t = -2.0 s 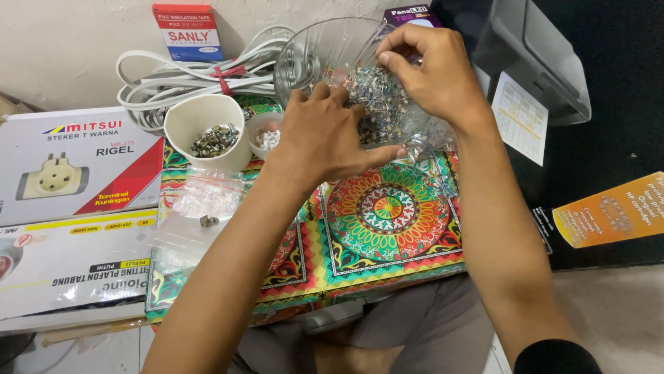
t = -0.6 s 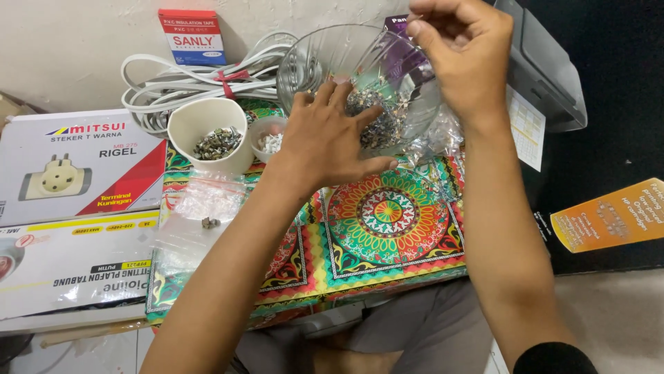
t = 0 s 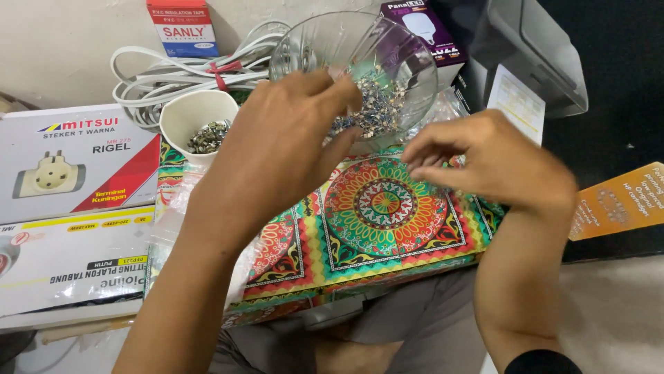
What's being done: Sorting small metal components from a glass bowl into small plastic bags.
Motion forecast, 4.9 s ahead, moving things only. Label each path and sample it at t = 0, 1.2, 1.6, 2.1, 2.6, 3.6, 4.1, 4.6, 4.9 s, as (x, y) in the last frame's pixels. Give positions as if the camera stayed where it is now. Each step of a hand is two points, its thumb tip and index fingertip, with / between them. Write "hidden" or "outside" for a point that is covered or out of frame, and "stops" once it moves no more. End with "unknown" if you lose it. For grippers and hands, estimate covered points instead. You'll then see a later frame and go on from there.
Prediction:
clump of small metal components: (348, 116) (364, 209) (369, 208) (366, 208) (369, 205) (368, 205) (369, 201) (370, 193) (369, 201)
left hand: (355, 132)/(347, 113) (365, 223)/(357, 213) (371, 215)/(364, 208) (373, 217)/(361, 212) (370, 209)/(361, 203) (370, 214)/(362, 206) (363, 210)/(361, 207) (367, 207)/(361, 206) (373, 216)/(364, 203)
right hand: (415, 179)/(406, 163) (411, 180)/(404, 172) (414, 157)/(413, 151) (409, 185)/(402, 179) (409, 185)/(395, 175) (375, 199)/(371, 193) (393, 202)/(384, 188) (388, 188)/(383, 183) (394, 189)/(386, 179)

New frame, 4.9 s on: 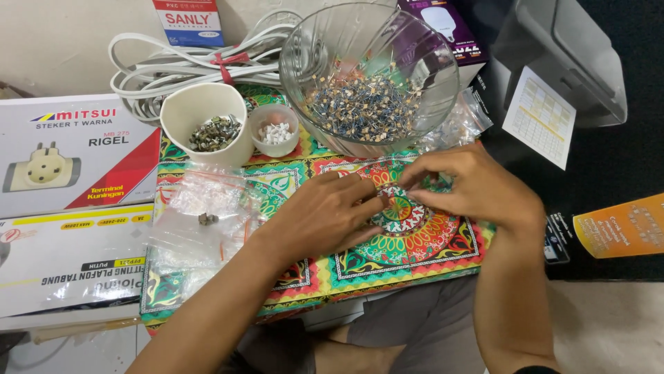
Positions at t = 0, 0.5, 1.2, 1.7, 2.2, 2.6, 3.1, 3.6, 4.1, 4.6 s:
left hand: (387, 224)/(377, 209) (377, 215)/(375, 214) (384, 213)/(371, 195) (381, 198)/(362, 204) (375, 197)/(361, 202) (373, 197)/(360, 201) (376, 213)/(364, 201) (361, 195)/(381, 171) (382, 228)/(382, 207) (382, 220)/(370, 214)
right hand: (409, 196)/(401, 185) (423, 198)/(416, 189) (391, 206)/(387, 203) (415, 206)/(400, 190) (413, 186)/(404, 174) (410, 178)/(397, 173) (412, 177)/(401, 171) (389, 200)/(383, 198) (436, 218)/(424, 190) (435, 193)/(420, 186)

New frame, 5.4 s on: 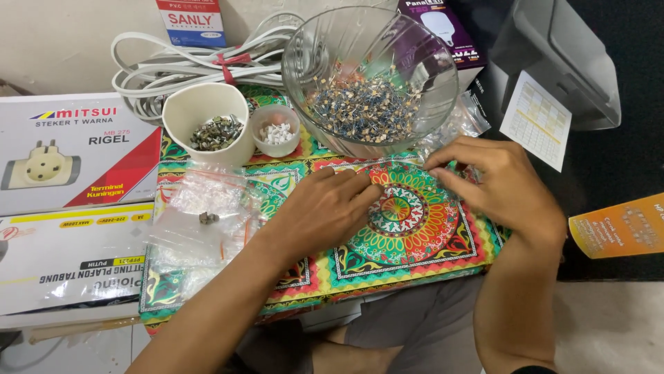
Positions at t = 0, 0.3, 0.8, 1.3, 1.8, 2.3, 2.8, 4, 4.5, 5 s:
left hand: (369, 201)/(368, 198) (357, 183)/(360, 186) (384, 239)/(380, 208) (376, 223)/(377, 212) (384, 207)/(371, 203) (386, 213)/(371, 201) (379, 197)/(371, 197) (386, 228)/(365, 214) (383, 226)/(359, 215) (385, 225)/(359, 216)
right hand: (433, 172)/(428, 168) (384, 201)/(379, 199) (423, 182)/(412, 169) (438, 187)/(426, 181) (449, 168)/(439, 162) (459, 157)/(461, 154) (399, 195)/(391, 189) (444, 186)/(430, 175) (459, 188)/(444, 180) (456, 178)/(444, 174)

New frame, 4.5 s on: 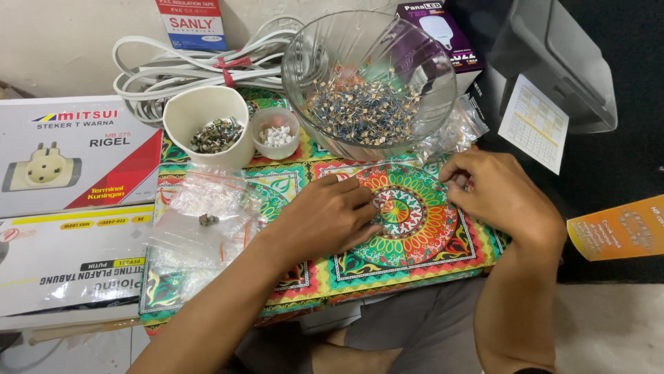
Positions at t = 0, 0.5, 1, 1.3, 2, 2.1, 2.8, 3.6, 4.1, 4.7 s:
left hand: (383, 228)/(359, 217) (385, 227)/(359, 217) (378, 208)/(363, 203) (361, 198)/(359, 198) (385, 243)/(392, 213) (384, 237)/(385, 217) (365, 186)/(369, 188) (387, 233)/(370, 211) (383, 227)/(374, 212) (377, 207)/(372, 196)
right hand: (458, 189)/(444, 181) (455, 180)/(444, 175) (434, 186)/(427, 180) (395, 202)/(384, 201) (432, 170)/(419, 164) (443, 174)/(432, 166) (411, 197)/(404, 193) (451, 214)/(454, 197) (463, 197)/(446, 185) (438, 192)/(427, 185)

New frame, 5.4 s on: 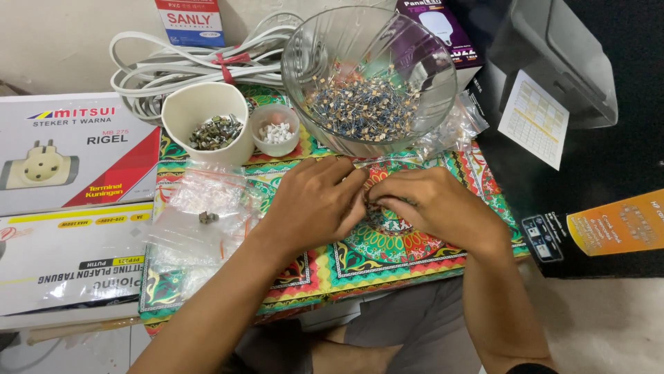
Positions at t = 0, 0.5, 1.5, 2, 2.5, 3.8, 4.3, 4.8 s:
left hand: (366, 188)/(355, 189) (376, 212)/(358, 214) (374, 204)/(357, 207) (376, 205)/(358, 205) (376, 202)/(360, 204) (378, 226)/(369, 213) (378, 218)/(370, 210) (347, 224)/(346, 210)
right hand: (380, 200)/(370, 202) (429, 214)/(420, 209) (458, 189)/(445, 180) (438, 202)/(434, 192) (433, 197)/(431, 189) (448, 172)/(436, 169) (410, 201)/(407, 195) (363, 205)/(357, 201)

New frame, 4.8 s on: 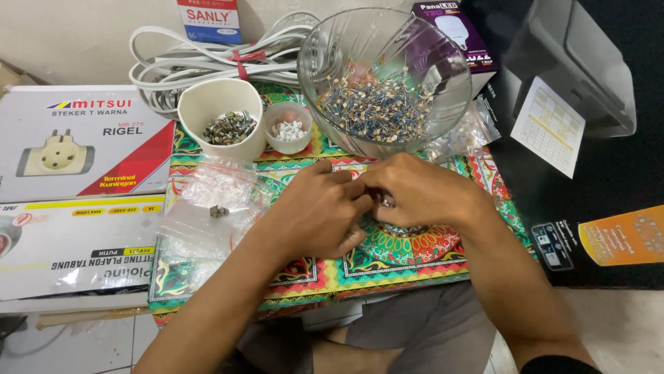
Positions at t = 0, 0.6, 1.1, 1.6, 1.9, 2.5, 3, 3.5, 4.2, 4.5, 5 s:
small clear zip bag: hidden (207, 185) (215, 179) (289, 155) (356, 173) (351, 164) (353, 156) (351, 153) (362, 164) (370, 185) (367, 188)
stack of clear plastic bags: (214, 212) (227, 237) (227, 233) (244, 238) (219, 206) stops
clump of small metal components: (384, 213) (404, 220) stops
left hand: (356, 224)/(356, 209) (222, 176)/(183, 180) (196, 164)/(190, 172) (266, 140)/(269, 133) (350, 160)/(358, 149) (371, 183)/(347, 185) (358, 174)/(343, 190) (363, 175)/(351, 185) (376, 188)/(342, 180) (388, 208)/(388, 145) (393, 203)/(377, 155)
right hand: (372, 206)/(367, 202) (350, 203)/(353, 202) (351, 202)/(353, 202) (356, 184)/(351, 165) (361, 182)/(362, 180) (370, 173)/(370, 175) (377, 172)/(373, 173) (371, 172)/(365, 176) (384, 171)/(393, 183) (384, 182)/(415, 190) (368, 199)/(398, 196)

